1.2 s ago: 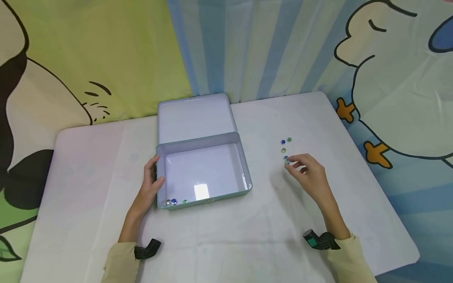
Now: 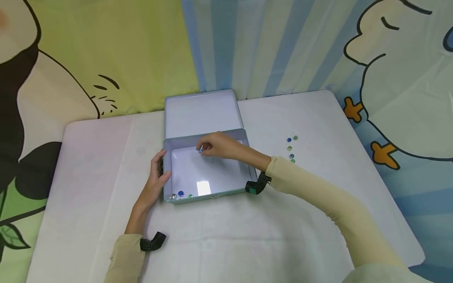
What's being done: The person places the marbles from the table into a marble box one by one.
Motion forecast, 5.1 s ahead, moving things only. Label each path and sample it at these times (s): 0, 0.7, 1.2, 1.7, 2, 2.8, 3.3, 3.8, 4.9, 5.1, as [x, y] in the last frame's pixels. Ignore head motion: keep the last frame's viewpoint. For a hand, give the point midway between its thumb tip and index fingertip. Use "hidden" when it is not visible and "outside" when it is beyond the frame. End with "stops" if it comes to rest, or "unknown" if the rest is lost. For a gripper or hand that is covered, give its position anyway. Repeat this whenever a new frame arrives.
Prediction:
light blue glass marble: [201, 150] [204, 155] [183, 197] stops
green glass marble: [292, 160] [292, 160] [292, 160] [292, 160] [292, 160] [292, 160] [293, 161] [295, 161] [243, 162] [232, 161]
right hand: [198, 153] [202, 157] [203, 157] [268, 179] [284, 184] [286, 179] [292, 159] [292, 163] [237, 163] [226, 162]

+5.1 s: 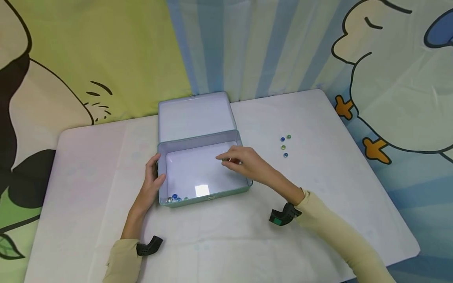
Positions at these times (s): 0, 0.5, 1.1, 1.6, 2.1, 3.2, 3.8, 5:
green glass marble: [224, 160] [200, 150] [191, 155] [192, 159] [195, 157] [181, 193] stops
yellowish glass marble: [283, 147] [283, 147] [283, 147] [283, 147] [283, 147] [283, 147] [283, 147] [251, 154]
right hand: [219, 163] [194, 154] [189, 159] [190, 162] [190, 161] [280, 168] [284, 147] [248, 157]

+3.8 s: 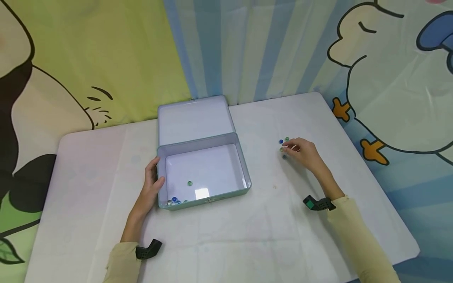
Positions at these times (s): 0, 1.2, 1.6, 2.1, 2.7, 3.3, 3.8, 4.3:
yellowish glass marble: [282, 149] [250, 155] [209, 152] [185, 166] [188, 171] [197, 183] stops
right hand: [282, 149] [247, 159] [206, 154] [185, 166] [188, 171] [220, 161] [299, 185] [288, 163]

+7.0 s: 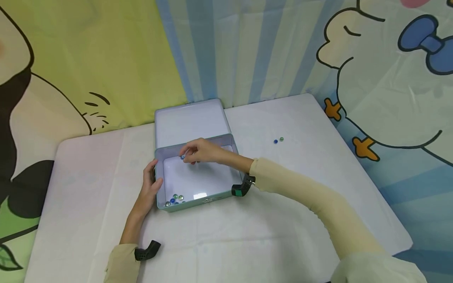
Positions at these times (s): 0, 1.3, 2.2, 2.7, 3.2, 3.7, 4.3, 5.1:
blue glass marble: [183, 156] [172, 194] stops
green glass marble: [281, 139] [281, 139] [281, 139] [281, 139] [280, 138] [278, 134] [237, 144] [177, 154]
right hand: [180, 159] [185, 164] [271, 170] [280, 143] [278, 139] [277, 136] [234, 148] [174, 162]

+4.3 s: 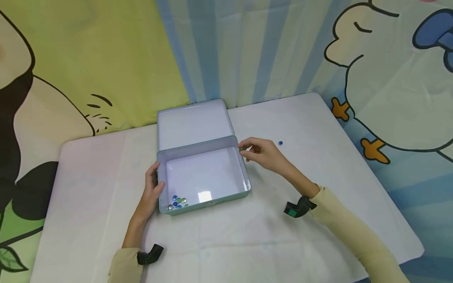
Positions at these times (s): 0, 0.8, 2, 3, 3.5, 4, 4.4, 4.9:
green glass marble: [241, 149] [179, 159] [181, 167] [183, 197] stops
right hand: [238, 151] [177, 164] [178, 171] [263, 163] [264, 165] [264, 166] [264, 166] [277, 145]

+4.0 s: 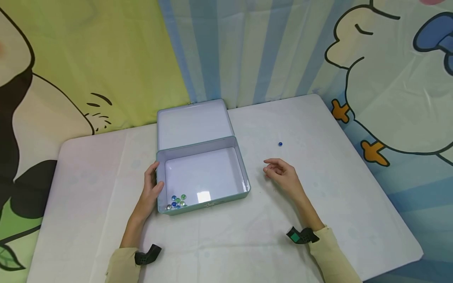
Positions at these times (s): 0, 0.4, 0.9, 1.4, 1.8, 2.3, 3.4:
dark blue glass marble: [280, 144] [280, 144] [280, 144] [278, 143] [277, 142] [247, 142] [181, 161]
right hand: [264, 167] [263, 167] [277, 146] [276, 145] [273, 142] [244, 145] [178, 164]

